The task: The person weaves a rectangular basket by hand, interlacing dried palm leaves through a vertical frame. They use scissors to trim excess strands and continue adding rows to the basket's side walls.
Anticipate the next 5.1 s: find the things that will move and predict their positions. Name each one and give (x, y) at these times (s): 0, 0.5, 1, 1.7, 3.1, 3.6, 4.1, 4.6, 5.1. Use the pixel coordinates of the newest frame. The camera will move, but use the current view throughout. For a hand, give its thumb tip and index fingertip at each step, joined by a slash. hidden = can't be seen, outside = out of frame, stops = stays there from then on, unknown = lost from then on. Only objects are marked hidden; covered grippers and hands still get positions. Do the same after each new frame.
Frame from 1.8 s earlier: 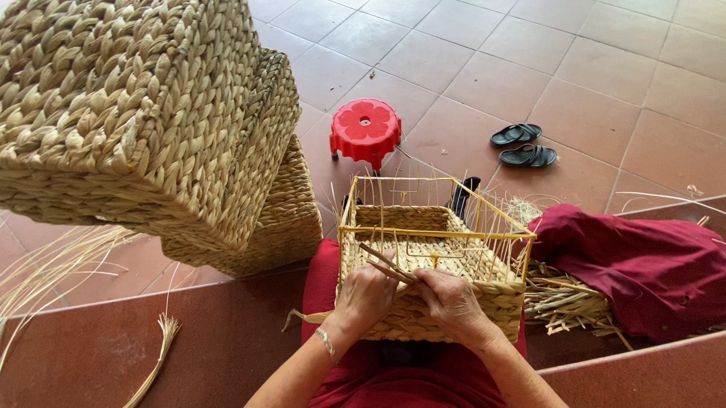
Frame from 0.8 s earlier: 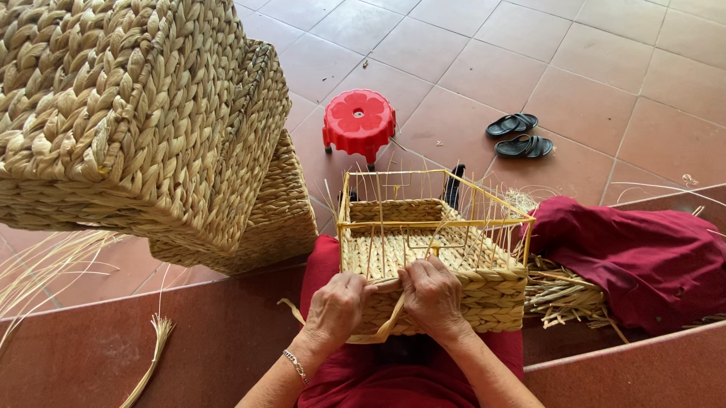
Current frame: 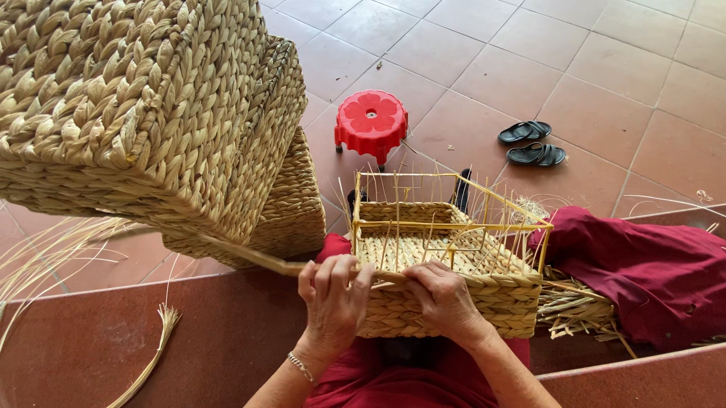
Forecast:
partly woven rectangular basket with yellow frame: (445, 256) (446, 255) (444, 256) (442, 257) (445, 257) (443, 254) (437, 255) (409, 258) (417, 258)
brownish dried leaf strand: (261, 258) (363, 248) (359, 276) (363, 283) (373, 273) (370, 300) (357, 297) (339, 294) (348, 292)
left hand: (358, 285)/(363, 274) (383, 262)/(389, 258) (370, 285)/(354, 255) (344, 284)/(342, 290) (372, 273)/(373, 274) (371, 280)/(361, 273) (349, 275)/(334, 266) (333, 270)/(329, 266) (341, 263)/(330, 252)
right hand: (408, 282)/(405, 272) (414, 273)/(410, 263) (403, 281)/(400, 274) (400, 268)/(405, 269) (399, 274)/(393, 266) (383, 275)/(383, 273) (477, 279)/(478, 272) (523, 302)/(522, 298) (542, 305)/(547, 304)

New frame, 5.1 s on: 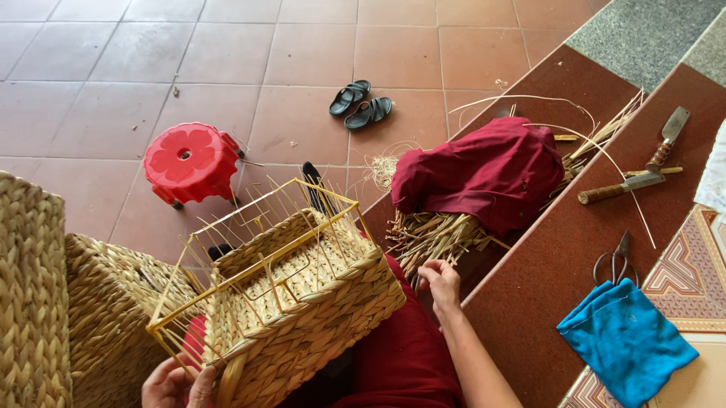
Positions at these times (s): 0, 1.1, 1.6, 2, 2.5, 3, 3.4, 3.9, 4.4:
partly woven rectangular basket with yellow frame: (284, 297) (298, 294) (291, 292) (285, 295) (282, 294) (291, 289) (288, 291) (291, 291) (296, 289)
long light tan dried leaf strand: hidden (331, 322) outside outside outside outside outside outside outside
brownish dried leaf strand: (230, 377) (239, 382) (254, 368) (236, 396) outside (249, 377) (235, 390) (165, 335) (13, 396)
left hand: (203, 357)/(187, 352) outside (245, 401)/(220, 375) (186, 398)/(172, 379) (230, 363)/(220, 357) (245, 364)/(231, 356) outside (210, 362)/(200, 346) (203, 347)/(193, 315)
right hand: (417, 261)/(421, 257) (358, 299)/(342, 300) outside (251, 341)/(245, 320) (256, 361)/(241, 359) (248, 335)/(241, 330) (239, 345)/(213, 344) (236, 342)/(218, 329) (223, 368)/(231, 351)

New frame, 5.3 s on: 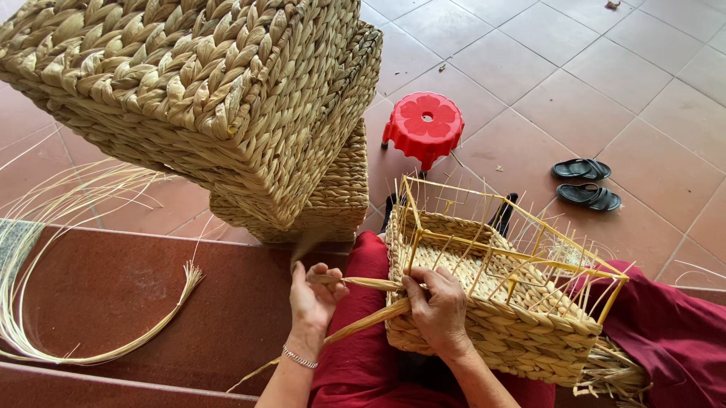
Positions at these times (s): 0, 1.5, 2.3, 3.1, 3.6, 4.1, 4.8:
partly woven rectangular basket with yellow frame: (495, 289) (510, 288) (479, 294) stops
long light tan dried leaf strand: (340, 333) (480, 304) (450, 289) (466, 219) (429, 272) (411, 320) (416, 319)
brownish dried leaf strand: (361, 282) (524, 280) (465, 379) (524, 391) (510, 388) (502, 382) (486, 244)
left hand: (299, 258)/(328, 264) (389, 215)/(382, 210) (389, 257)/(369, 222) (588, 329)/(593, 317) (555, 358)/(578, 343) (525, 353)/(536, 336) (545, 332)/(552, 322)
right hand: (405, 278)/(409, 272) (676, 332)/(658, 316) (603, 354)/(610, 342) (611, 347)/(608, 340) (599, 353)/(591, 341) (597, 335)/(614, 326) (595, 345)/(591, 334)

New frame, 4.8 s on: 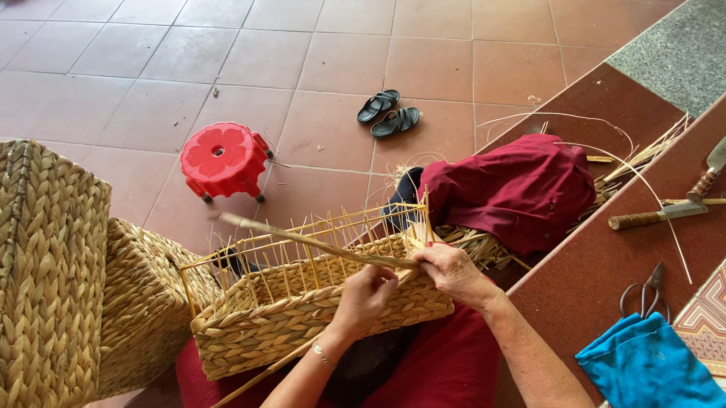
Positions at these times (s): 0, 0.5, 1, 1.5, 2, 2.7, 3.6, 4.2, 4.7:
partly woven rectangular basket with yellow frame: (318, 295) (318, 296) (315, 295) (331, 281) (329, 266) (309, 266) (310, 264) (318, 250) (329, 255)
long light tan dried leaf strand: (284, 362) (293, 366) (366, 337) (382, 342) stops
brownish dried leaf strand: (312, 241) (322, 203) (301, 285) (285, 270) (279, 263) (292, 245) (290, 247) (292, 254) (324, 248)
left hand: (388, 281)/(390, 268) (402, 268)/(401, 268) (352, 283)/(351, 278) (341, 282)/(338, 273) (337, 261)/(335, 255) (339, 249)/(337, 243) (342, 252)/(338, 247) (344, 250)/(340, 242) (342, 253)/(335, 229)
right hand: (421, 264)/(414, 258) (420, 260)/(415, 257) (415, 273)/(410, 267) (567, 367)/(572, 359) (555, 372)/(580, 361) (562, 372)/(576, 353) (561, 353)/(580, 342) (507, 192)/(522, 172) (489, 194)/(506, 163)

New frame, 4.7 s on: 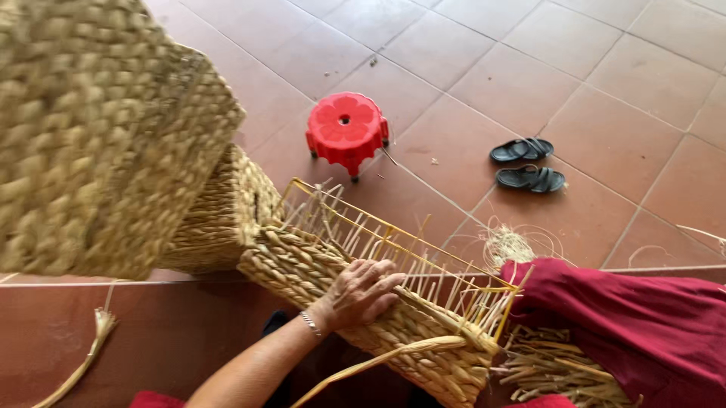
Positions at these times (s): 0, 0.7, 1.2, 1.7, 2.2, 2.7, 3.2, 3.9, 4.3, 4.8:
partly woven rectangular basket with yellow frame: (380, 295) (380, 301) (391, 338) (388, 348) (381, 352) (379, 330) (366, 344) (396, 354) (394, 348) (395, 347)
black metal scissors: outside outside outside outside outside outside outside outside (454, 406) (431, 386)
brownish dried leaf strand: (380, 281) (378, 333) stops
left hand: (393, 299)/(400, 274) (262, 248)/(255, 247) (270, 350)/(255, 345) (265, 358)/(248, 345) (322, 389)/(322, 378) (343, 353)/(341, 353) (357, 372)/(352, 370) (376, 382)/(373, 381) (377, 377)/(372, 378) (382, 380)/(378, 385)
right hand: (594, 336)/(642, 318) (470, 366)/(514, 320) (509, 382)/(536, 326) (501, 396)/(525, 340) (505, 398)/(533, 363) outside outside outside outside/(451, 383) outside/(422, 372)

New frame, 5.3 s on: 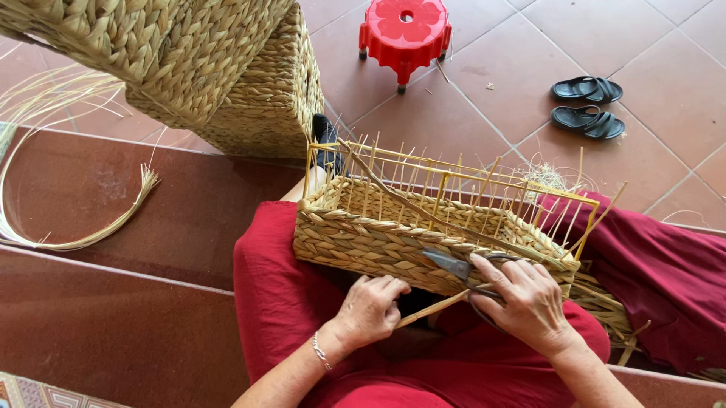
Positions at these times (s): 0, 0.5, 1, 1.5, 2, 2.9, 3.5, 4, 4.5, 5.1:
black metal scissors: (473, 275) (465, 254) (458, 248) (458, 244) (456, 246) (484, 247) (408, 244) (398, 240) (394, 243) (460, 243)
brownish dried leaf strand: (429, 216) (429, 216) (429, 216) (429, 216) (429, 216) (440, 204) stops
left hand: (396, 301)/(401, 294) (407, 224)/(405, 229) (399, 224)/(405, 224) (390, 246)/(389, 244) (353, 270)/(352, 266) (351, 270)/(349, 267) (348, 235)/(343, 226) (350, 233)/(346, 233) (348, 233)/(346, 235) (268, 222)/(269, 215)
right hand: (473, 297)/(474, 255) (465, 279)/(468, 236) (461, 272)/(461, 232) (460, 267)/(458, 222) (455, 267)/(465, 237) (459, 253)/(466, 233) (411, 266)/(404, 230) (398, 258)/(386, 225) (396, 263)/(381, 224) (450, 265)/(460, 227)

